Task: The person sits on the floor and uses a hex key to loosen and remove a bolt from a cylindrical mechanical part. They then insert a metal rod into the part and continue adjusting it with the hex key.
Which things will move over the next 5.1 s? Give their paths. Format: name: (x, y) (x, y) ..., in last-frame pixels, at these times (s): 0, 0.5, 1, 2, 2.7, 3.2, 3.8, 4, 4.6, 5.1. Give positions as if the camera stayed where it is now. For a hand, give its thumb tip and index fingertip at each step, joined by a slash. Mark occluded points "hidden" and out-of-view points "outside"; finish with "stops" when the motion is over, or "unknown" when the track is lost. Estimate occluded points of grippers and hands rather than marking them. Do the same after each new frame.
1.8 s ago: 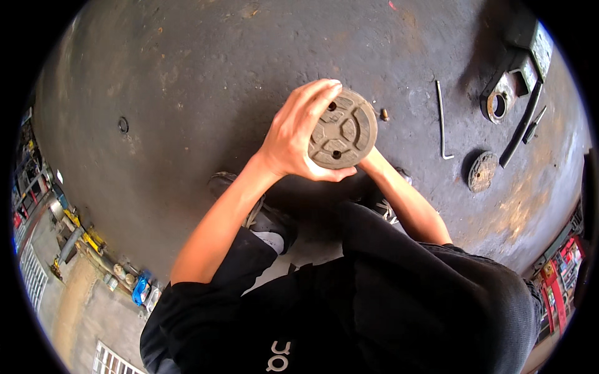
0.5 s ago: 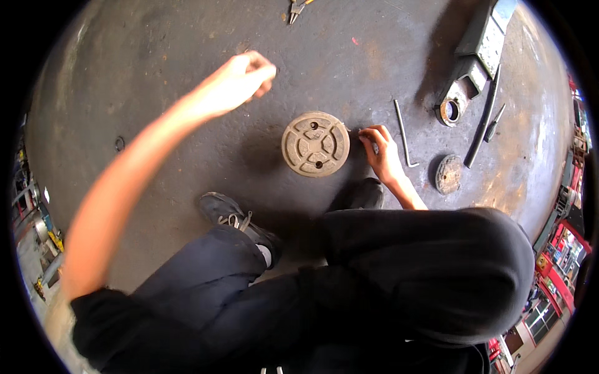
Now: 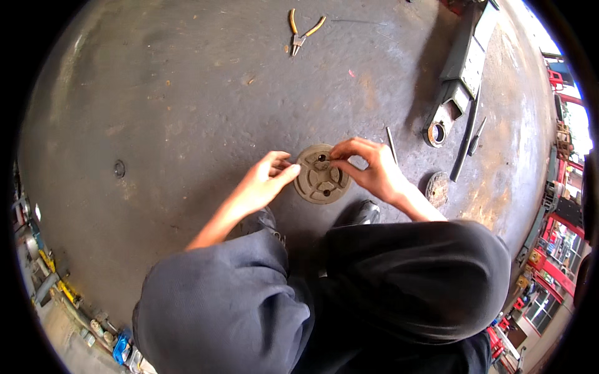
long L-shaped hex key: (392, 150) (392, 150) (392, 150) (397, 158) (395, 158) (405, 151) (365, 174) (365, 172) (346, 171) (352, 176)
short socket-head bolt: (329, 159) (317, 161) (317, 161) hidden hidden (323, 159) (323, 159) (323, 159) (321, 157) hidden
left hand: (296, 168)/(287, 157) (316, 167)/(313, 161) (317, 167)/(314, 160) (323, 159)/(319, 155) (322, 157)/(315, 156) (320, 163)/(319, 154) (319, 164)/(317, 155) (318, 164)/(316, 156) (318, 162)/(318, 156) (331, 168)/(333, 157)
right hand: (338, 163)/(336, 153) (330, 167)/(329, 159) (332, 168)/(326, 159) (393, 170)/(399, 168) (396, 186)/(403, 183) (424, 178)/(421, 176) (411, 192)/(400, 176) (409, 193)/(398, 173) (375, 207)/(379, 201) (363, 175)/(337, 191)

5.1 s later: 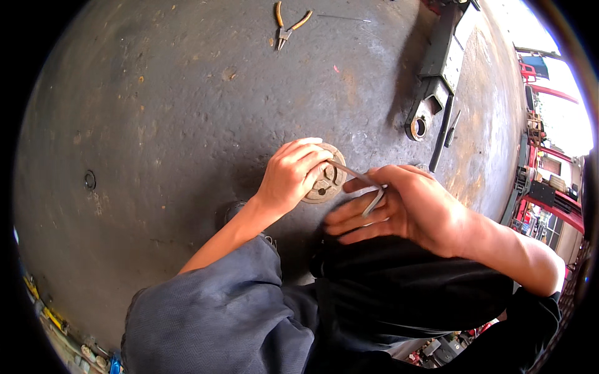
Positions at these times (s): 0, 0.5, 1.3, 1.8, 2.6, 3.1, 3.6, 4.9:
long L-shaped hex key: (356, 174) (351, 175) (353, 166) (343, 172) (349, 158) (356, 156) (345, 181) (354, 165)
left hand: (324, 166)/(326, 154) (321, 163)/(330, 153) (319, 163)/(330, 152) (318, 163)/(330, 152) (320, 163)/(331, 148) (321, 160)/(329, 143) (322, 164)/(332, 147) (323, 161)/(332, 141)
right hand: (375, 174)/(346, 191) (369, 207)/(391, 196) (389, 197)/(395, 181) (369, 202)/(399, 191) (359, 169)/(395, 158) (396, 184)/(390, 151) (370, 208)/(379, 171) (377, 149)/(385, 176)

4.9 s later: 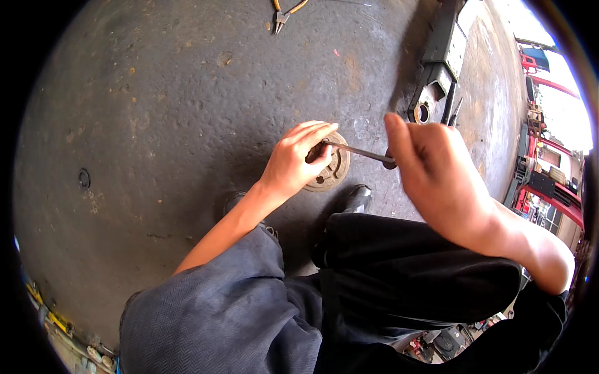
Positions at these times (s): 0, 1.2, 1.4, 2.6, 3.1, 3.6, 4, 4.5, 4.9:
long L-shaped hex key: (361, 152) (364, 153) (367, 148) (363, 150) (370, 151) (369, 156) (364, 140) (363, 152) (362, 152)
left hand: (325, 147)/(334, 126) (330, 147)/(336, 133) (329, 146)/(336, 132) (328, 146)/(334, 131) (327, 146)/(335, 131) (329, 148)/(337, 132) (327, 146)/(322, 114) (327, 148)/(325, 122) (325, 146)/(324, 121)
right hand: (387, 135)/(394, 164) (389, 156)/(370, 184) (410, 165)/(386, 126) (386, 156)/(394, 155) (388, 167)/(416, 159) (396, 176)/(390, 139) (395, 144)/(390, 137) (395, 189)/(378, 165) (391, 186)/(383, 155)

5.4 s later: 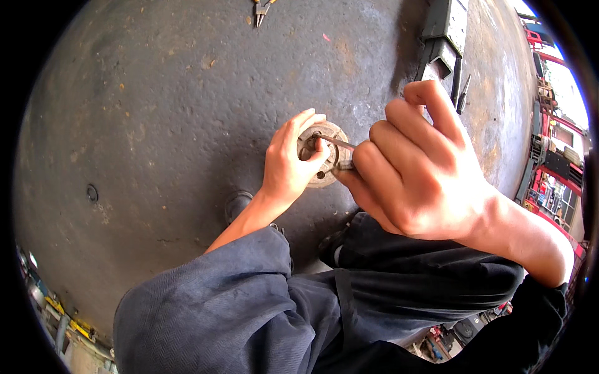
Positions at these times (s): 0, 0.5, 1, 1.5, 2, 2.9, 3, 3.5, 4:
round brown grooved lift pad: (321, 154) (322, 155) (321, 149) (349, 154) (312, 157) (317, 158) (319, 161) (333, 164) (333, 164)
long L-shaped hex key: (341, 144) (346, 143) (335, 153) (356, 147) (358, 154) (368, 152) (382, 144) (394, 116) hidden
short socket-head bolt: (316, 136) (317, 137) (323, 138) (328, 140) (332, 141) hidden hidden hidden hidden
left hand: (321, 143)/(312, 114) (323, 142)/(317, 118) (300, 127)/(299, 118) (379, 164)/(330, 189) (345, 151)/(330, 170) (363, 167)/(356, 158) (380, 160)/(363, 150) (389, 133)/(346, 126) (286, 191)/(302, 115)
right hand: (360, 170)/(380, 162) (363, 129)/(390, 148) (334, 183)/(358, 179) (322, 164)/(324, 144) (299, 154)/(306, 119) (300, 154)/(303, 118) (301, 154)/(302, 120) (395, 134)/(403, 67) (378, 160)/(383, 142)

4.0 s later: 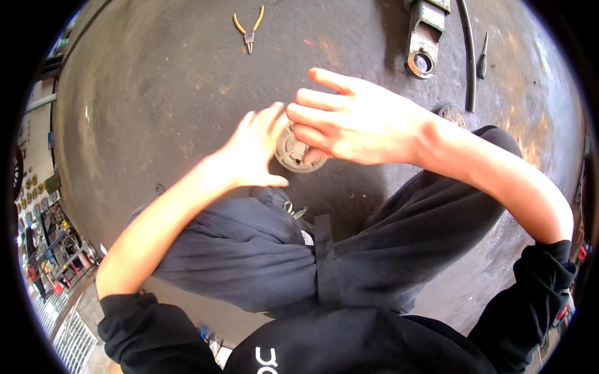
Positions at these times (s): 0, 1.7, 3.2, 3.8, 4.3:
round brown grooved lift pad: (299, 148) (310, 87) (310, 87) (317, 86) (310, 86)
long L-shaped hex key: hidden (323, 64) hidden (345, 48) (323, 65)
left hand: (282, 174)/(285, 114) (325, 95)/(305, 56) (323, 93)/(302, 59) (317, 93)/(313, 56) (349, 93)/(286, 70)
right hand: (315, 138)/(312, 123) (339, 64)/(339, 59) outside (351, 56)/(355, 56) (327, 63)/(326, 58)

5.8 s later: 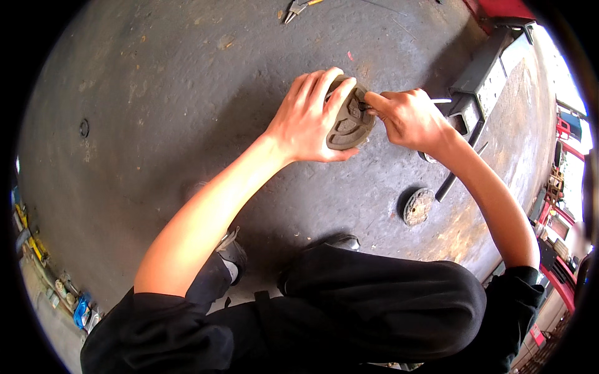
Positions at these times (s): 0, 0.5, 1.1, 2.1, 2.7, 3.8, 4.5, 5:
round brown grooved lift pad: (348, 114) (349, 114) (353, 126) (353, 114) (357, 113) (355, 115) stops
long L-shaped hex key: (404, 104) (394, 103) (392, 140) (348, 125) (399, 137) (402, 116) (403, 130) (396, 137)
short socket-head bolt: (362, 106) (361, 106) (361, 118) (360, 103) (366, 102) (367, 111) stops
left hand: (351, 145)/(354, 80) (347, 143)/(352, 82) (343, 146)/(370, 89) (347, 141)/(368, 75) (355, 138)/(370, 76) (337, 133)/(388, 95) stops
right hand: (381, 111)/(377, 103) (406, 105)/(424, 102) (395, 144)/(416, 162) (336, 135)/(310, 167) (398, 157)/(376, 156) (423, 124)/(422, 120) (415, 145)/(415, 142) (407, 156)/(407, 154)

